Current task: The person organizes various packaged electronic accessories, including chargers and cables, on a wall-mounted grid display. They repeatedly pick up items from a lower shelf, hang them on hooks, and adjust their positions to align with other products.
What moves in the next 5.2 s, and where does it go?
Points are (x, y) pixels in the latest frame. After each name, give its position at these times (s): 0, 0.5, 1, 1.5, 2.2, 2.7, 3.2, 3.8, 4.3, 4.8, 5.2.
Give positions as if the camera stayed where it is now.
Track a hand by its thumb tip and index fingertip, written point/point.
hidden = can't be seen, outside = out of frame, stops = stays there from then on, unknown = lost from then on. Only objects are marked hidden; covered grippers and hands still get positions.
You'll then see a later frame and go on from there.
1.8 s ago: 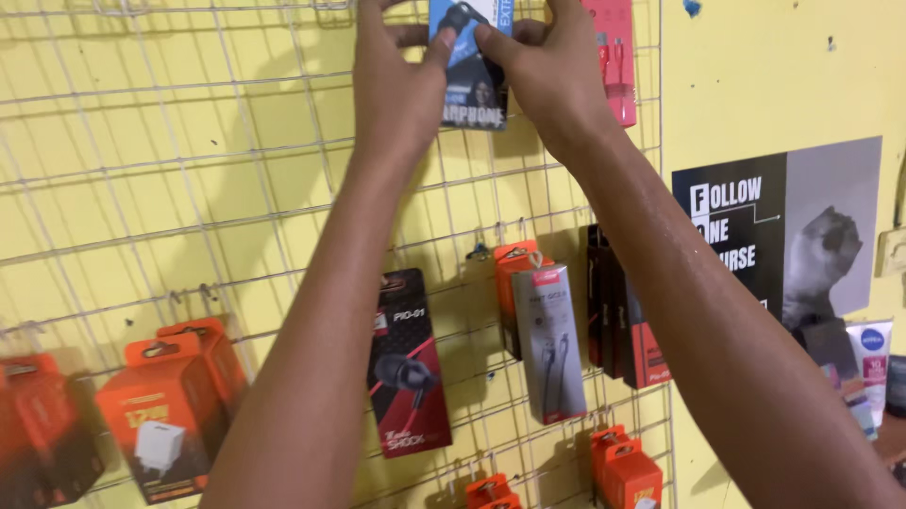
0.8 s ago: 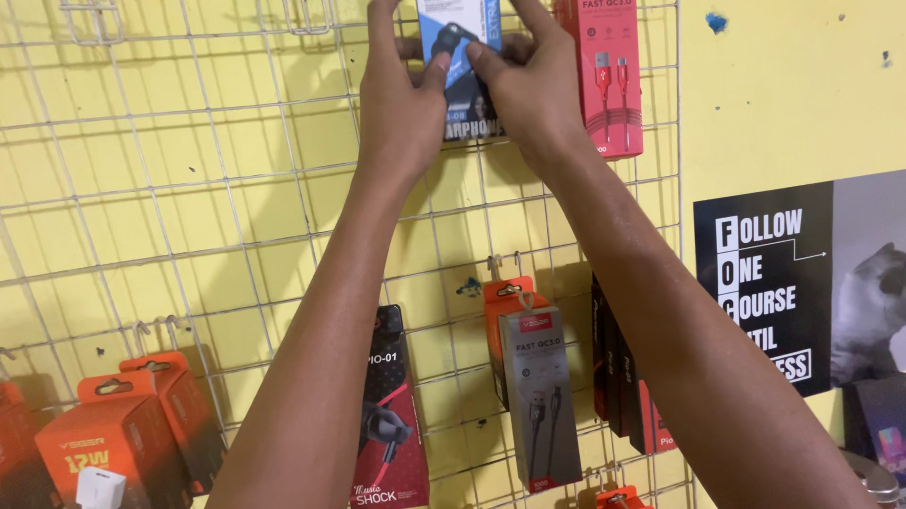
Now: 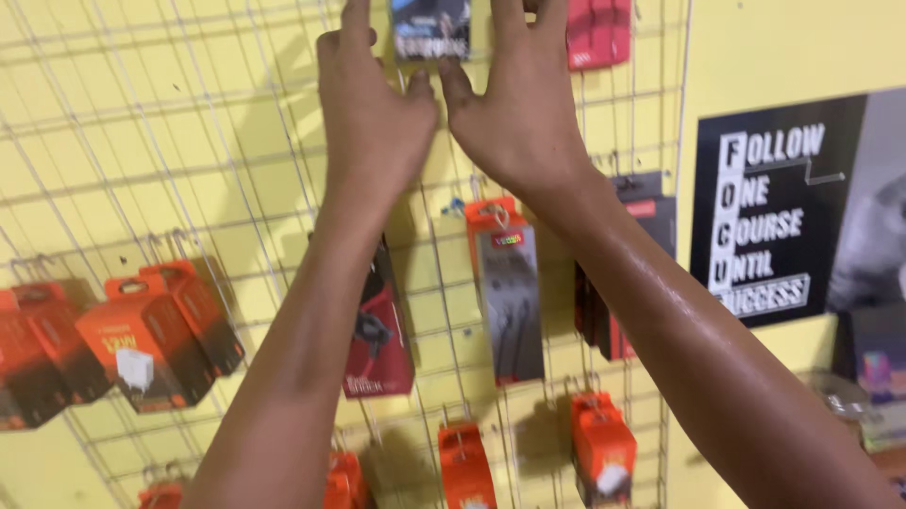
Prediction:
blue and white earphone box: hidden (850, 494) (850, 494) (851, 500) outside outside (452, 18) outside outside outside outside
left hand: (417, 73)/outside (633, 494)/(587, 415) outside outside outside outside (440, 152)/outside outside outside (385, 22)/outside (376, 55)/outside
right hand: (451, 70)/outside outside/(735, 439) outside outside/(896, 495) outside outside (495, 78)/outside outside outside outside (401, 42)/outside

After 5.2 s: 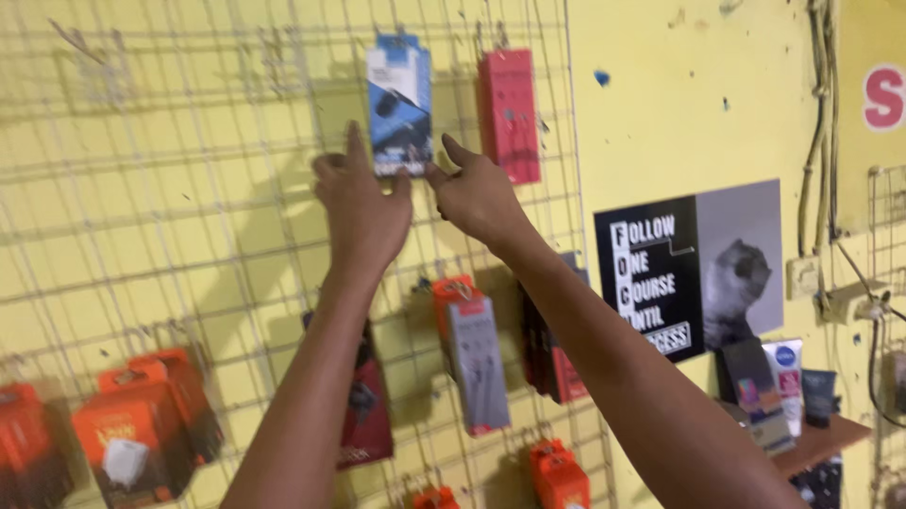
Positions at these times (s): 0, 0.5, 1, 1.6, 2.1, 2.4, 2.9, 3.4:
black and yellow data cable box: (774, 496) (774, 496) (774, 496) (780, 504) outside outside outside outside
left hand: (408, 170)/(353, 113) outside outside outside outside outside outside outside
right hand: (426, 164)/(444, 135) outside/(800, 508) outside outside outside outside outside outside

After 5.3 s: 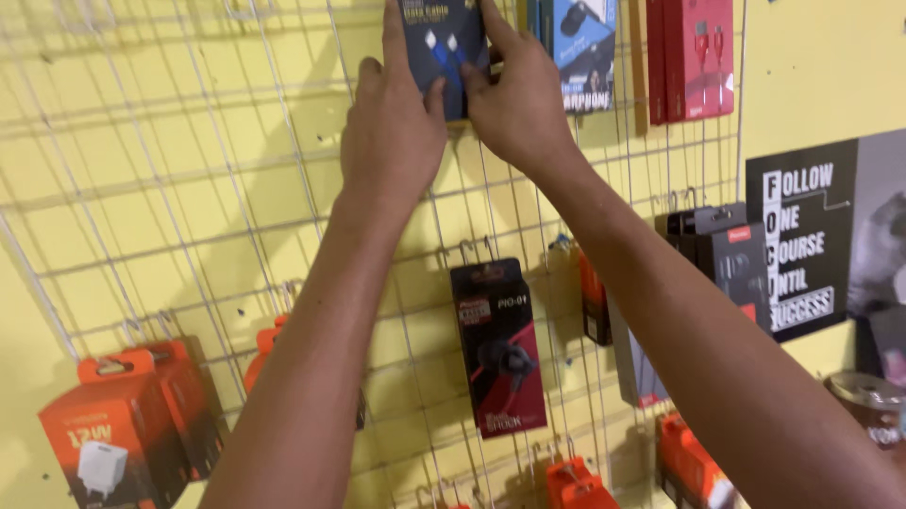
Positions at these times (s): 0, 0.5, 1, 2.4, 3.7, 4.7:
black and yellow data cable box: outside outside outside outside outside (471, 8)
left hand: (439, 80)/(384, 0) outside/(596, 489) outside outside outside (474, 55)/outside
right hand: (465, 67)/outside outside/(710, 480) outside outside outside (507, 69)/outside

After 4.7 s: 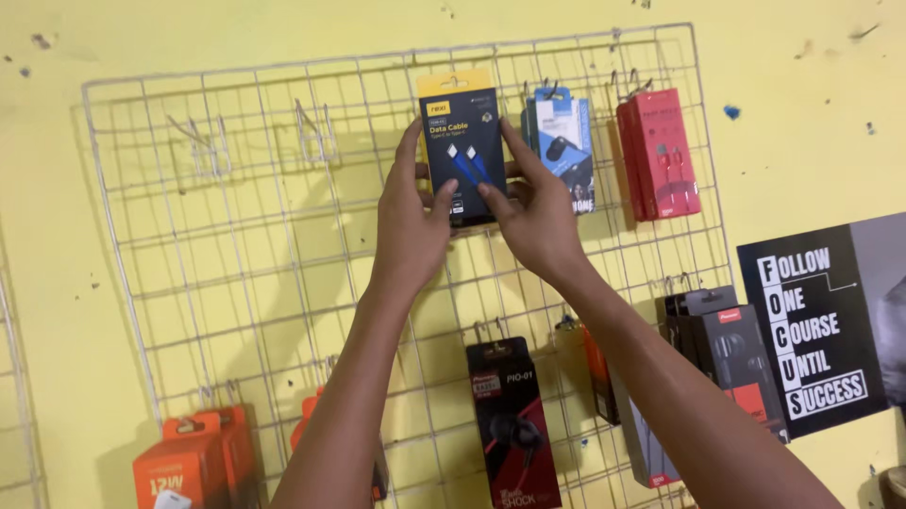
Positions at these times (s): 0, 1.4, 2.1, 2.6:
left hand: (455, 183)/(419, 109) (512, 372)/(466, 314) outside outside
right hand: (484, 191)/(507, 115) (618, 382)/(620, 326) outside outside

